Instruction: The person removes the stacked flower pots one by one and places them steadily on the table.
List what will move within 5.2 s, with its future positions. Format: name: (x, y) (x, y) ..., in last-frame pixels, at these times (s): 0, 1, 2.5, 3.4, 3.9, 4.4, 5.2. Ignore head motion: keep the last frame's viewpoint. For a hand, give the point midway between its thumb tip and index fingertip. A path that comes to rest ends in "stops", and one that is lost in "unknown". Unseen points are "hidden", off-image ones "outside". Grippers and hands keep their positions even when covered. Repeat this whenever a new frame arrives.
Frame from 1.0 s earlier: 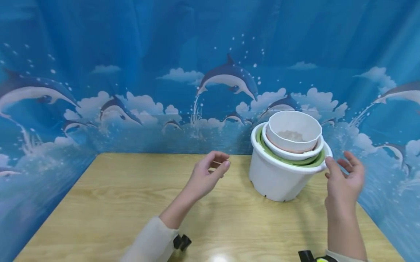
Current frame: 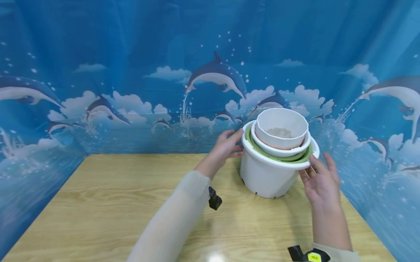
stack of large white and green flower pots: (275, 161) (272, 162) (247, 169) (235, 182) (226, 187) (215, 191) (205, 196)
small white faceted flower pot: (281, 131) (278, 132) (250, 139) (237, 149) (227, 156) (215, 159) (205, 164)
peach faceted flower pot: hidden hidden (247, 159) (235, 174) (224, 182) (213, 188) (204, 193)
left hand: (237, 130) (242, 133) (214, 145) (200, 154) (190, 158) (180, 161) (175, 163)
right hand: (318, 154) (311, 152) (286, 155) (275, 153) (266, 159) (257, 166) (250, 168)

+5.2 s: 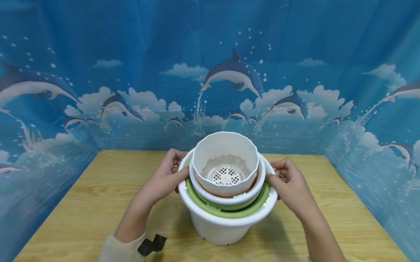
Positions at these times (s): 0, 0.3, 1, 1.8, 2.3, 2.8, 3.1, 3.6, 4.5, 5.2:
left hand: (190, 162) (190, 161) (190, 160) (188, 169) (199, 216) (199, 214) (197, 215) (190, 214) (186, 212) (186, 212)
right hand: (268, 169) (273, 166) (251, 180) (245, 184) (245, 184) (242, 188) (242, 190) (247, 188) (251, 184) (244, 188)

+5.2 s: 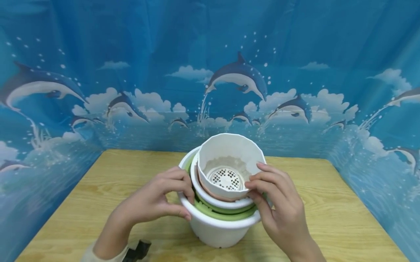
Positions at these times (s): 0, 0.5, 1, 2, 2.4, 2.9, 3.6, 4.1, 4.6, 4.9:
small white faceted flower pot: (230, 167) (231, 164) (232, 162) (252, 151) (263, 146) (284, 139) (298, 136) (292, 142) (288, 157) (289, 165)
right hand: (249, 189) (250, 190) (251, 191) (281, 187) (293, 182) (309, 175) (313, 161) (302, 160) (293, 164) (291, 169)

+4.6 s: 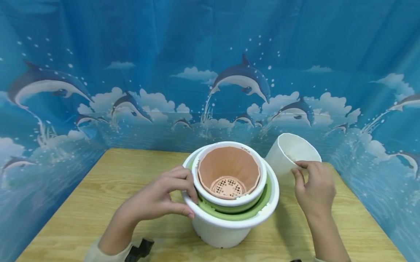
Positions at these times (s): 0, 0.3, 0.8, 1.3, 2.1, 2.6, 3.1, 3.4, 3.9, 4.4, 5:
small white faceted flower pot: (291, 158) (292, 167) (294, 173) (297, 173) (315, 171) (318, 168) (321, 165) stops
right hand: (296, 165) (294, 170) (293, 177) (294, 178) (309, 177) (310, 174) (304, 177) (300, 172) (267, 178) (238, 200) (233, 198)

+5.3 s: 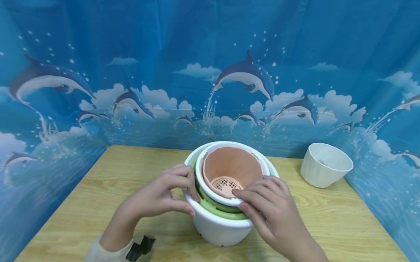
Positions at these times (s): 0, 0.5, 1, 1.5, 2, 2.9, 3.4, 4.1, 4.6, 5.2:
peach faceted flower pot: (233, 172) (234, 170) (239, 166) (240, 165) (241, 162) (250, 157) (260, 152) (271, 146) (283, 142) (295, 138)
right hand: (236, 199) (236, 200) (244, 196) (250, 192) (254, 192) (266, 191) (277, 188) (291, 183) (300, 179) (312, 171)

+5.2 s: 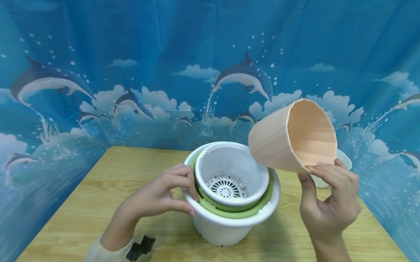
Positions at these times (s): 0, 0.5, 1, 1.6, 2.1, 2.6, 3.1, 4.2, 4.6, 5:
peach faceted flower pot: (293, 138) (300, 138) (301, 140) (300, 142) (297, 146) (293, 151) (293, 156) (289, 170) stops
right hand: (309, 170) (314, 162) (311, 159) (310, 160) (305, 160) (300, 161) (297, 164) (291, 172) (289, 173) (287, 176)

